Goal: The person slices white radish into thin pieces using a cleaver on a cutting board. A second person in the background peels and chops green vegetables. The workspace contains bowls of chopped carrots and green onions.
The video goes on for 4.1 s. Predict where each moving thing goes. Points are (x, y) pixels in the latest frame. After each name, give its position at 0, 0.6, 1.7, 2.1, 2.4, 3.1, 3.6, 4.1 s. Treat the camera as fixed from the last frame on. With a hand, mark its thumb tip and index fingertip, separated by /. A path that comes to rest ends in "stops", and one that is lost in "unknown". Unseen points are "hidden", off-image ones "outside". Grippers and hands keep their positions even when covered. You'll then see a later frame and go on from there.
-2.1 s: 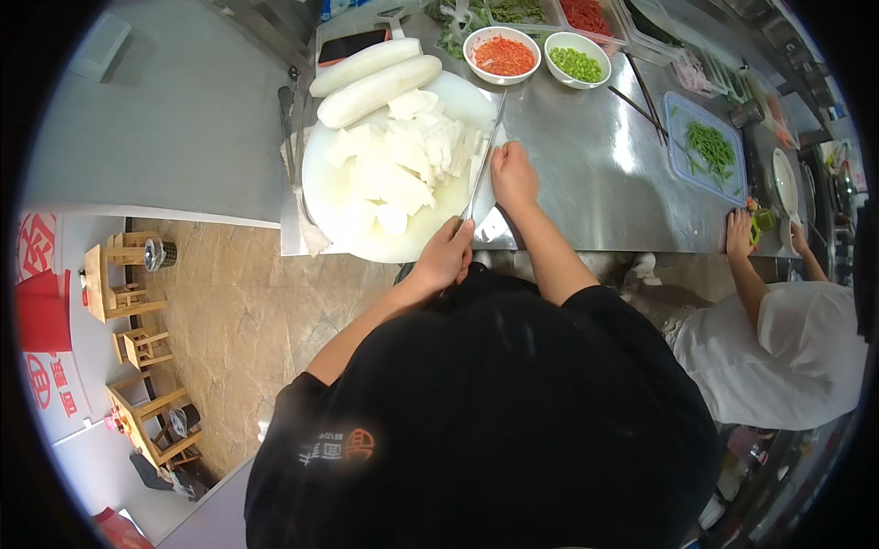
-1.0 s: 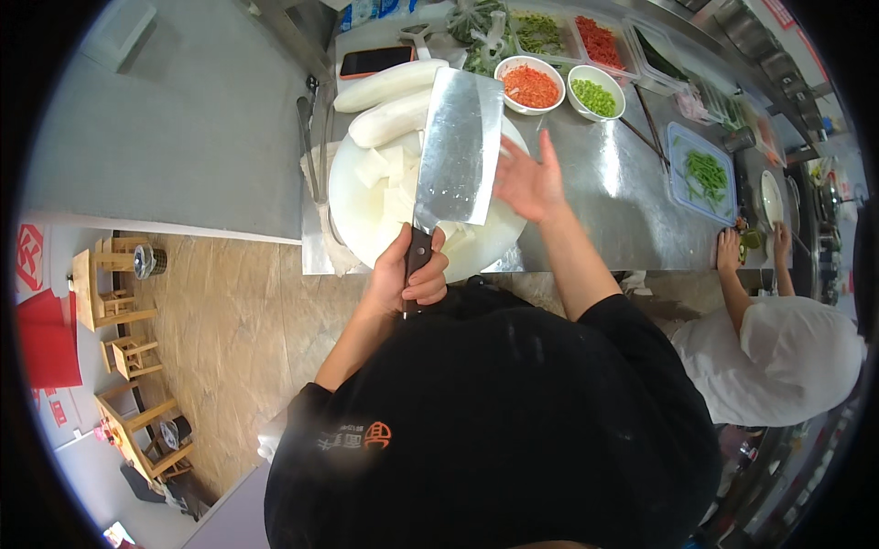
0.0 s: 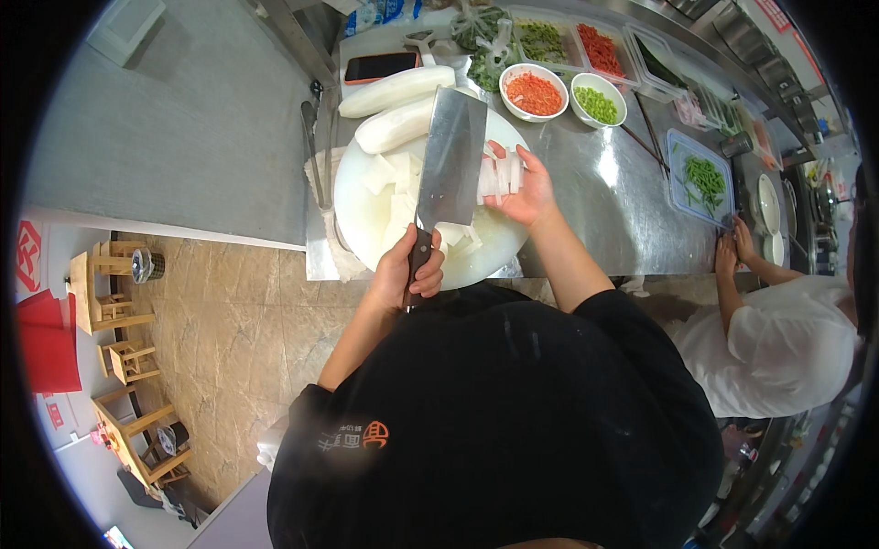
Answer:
steel cleaver: (450, 165) (378, 148) (358, 168) (508, 189) (514, 195) (481, 168) (471, 164) (468, 184)
small stack of white radish slices: hidden hidden (459, 160) (590, 167) (564, 180) (514, 191) (510, 192) (506, 195)
left hand: (408, 221)/(435, 244) (357, 228)/(390, 242) (345, 259)/(377, 266) (468, 244)/(475, 271) (482, 240)/(487, 264) (456, 212)/(463, 235) (439, 232)/(452, 252) (439, 255)/(451, 273)
right hand: (519, 148)/(493, 145) (489, 148)/(501, 138) (468, 156)/(468, 148) (597, 167)/(586, 167) (578, 178)/(566, 178) (514, 191)/(535, 169) (512, 200)/(518, 179) (503, 192)/(504, 182)

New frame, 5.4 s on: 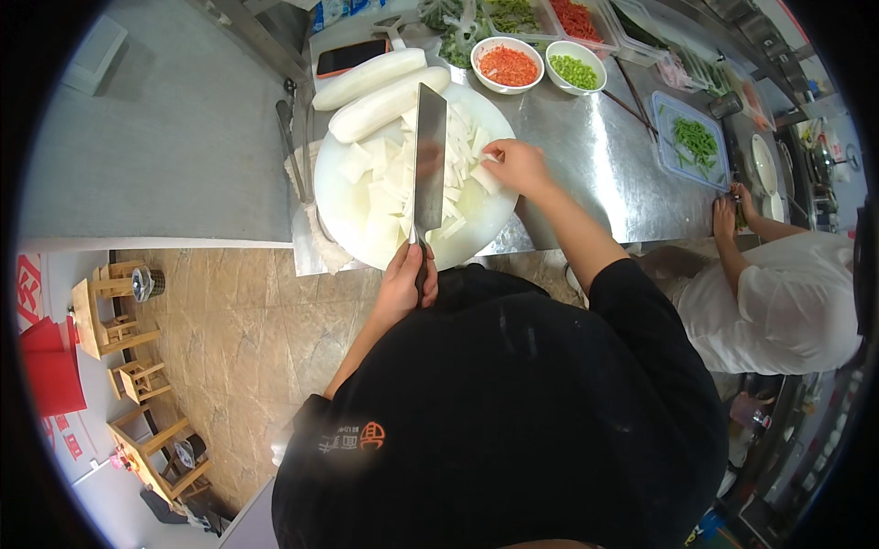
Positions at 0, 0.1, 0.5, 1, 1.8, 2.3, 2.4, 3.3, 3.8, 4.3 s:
steel cleaver: (429, 163) (425, 162) (411, 161) (441, 164) (477, 178) (490, 195) (489, 197) (494, 195) (488, 175) (496, 191)
small stack of white radish slices: (486, 177) (487, 176) (485, 176) (505, 172) (501, 184) (507, 182) stops
left hand: (413, 241)/(430, 255) (409, 241)/(427, 255) (400, 241)/(419, 254) (424, 240)/(436, 256) (456, 250)/(455, 269) (470, 263)/(462, 282) (470, 267)/(459, 284) (473, 258)/(468, 278) (469, 239)/(470, 259) (474, 255)/(471, 275)
right hand: (491, 164)/(489, 147) (484, 153)/(486, 139) (494, 187)/(479, 158) (505, 189)/(503, 149) (496, 198)/(505, 163) (500, 180)/(512, 169) stops

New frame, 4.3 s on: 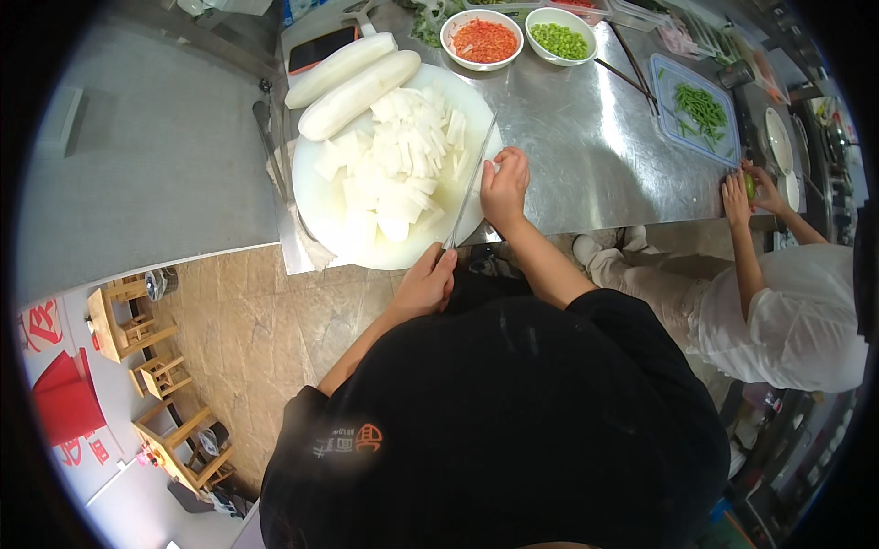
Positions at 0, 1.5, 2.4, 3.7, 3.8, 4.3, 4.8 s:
steel cleaver: (472, 178) (471, 162) (483, 173) (361, 140) (355, 140) (391, 143) (356, 140)
left hand: (452, 247)/(450, 267) (448, 242)/(455, 258) (459, 235)/(458, 254) (348, 232)/(380, 241) (344, 234)/(377, 243) (342, 220)/(370, 244) (326, 213)/(355, 228)
right hand: (485, 165)/(498, 156) (488, 167)/(495, 160) (493, 166)/(500, 161) (448, 145)/(458, 145) (451, 136)/(458, 135) (427, 91)/(366, 101) (448, 109)/(420, 114)

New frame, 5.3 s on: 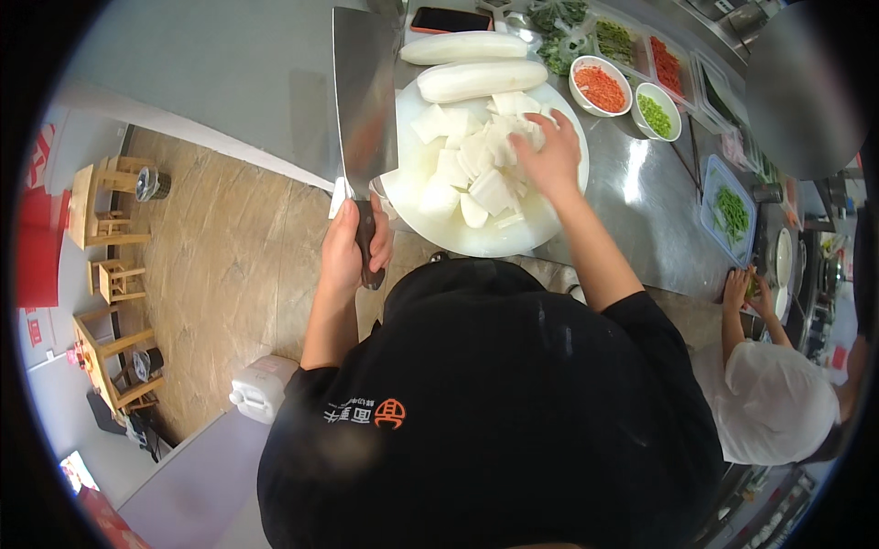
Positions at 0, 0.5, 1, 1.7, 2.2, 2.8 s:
steel cleaver: (365, 107) (371, 123) (366, 126) (566, 186) (541, 155) (536, 155)
stack of broad white radish slices: (475, 156) (459, 163) (475, 147) (623, 209) (574, 197) (564, 175)
left hand: (344, 197)/(380, 207) (351, 223)/(385, 230) (350, 228)/(384, 232) (512, 224)/(513, 253) (500, 187)/(500, 213) (496, 198)/(497, 221)
right hand: (508, 147)/(524, 116) (480, 164)/(452, 150) (493, 149)/(478, 134) (631, 215)/(619, 201) (583, 194)/(583, 189) (551, 195)/(587, 157)

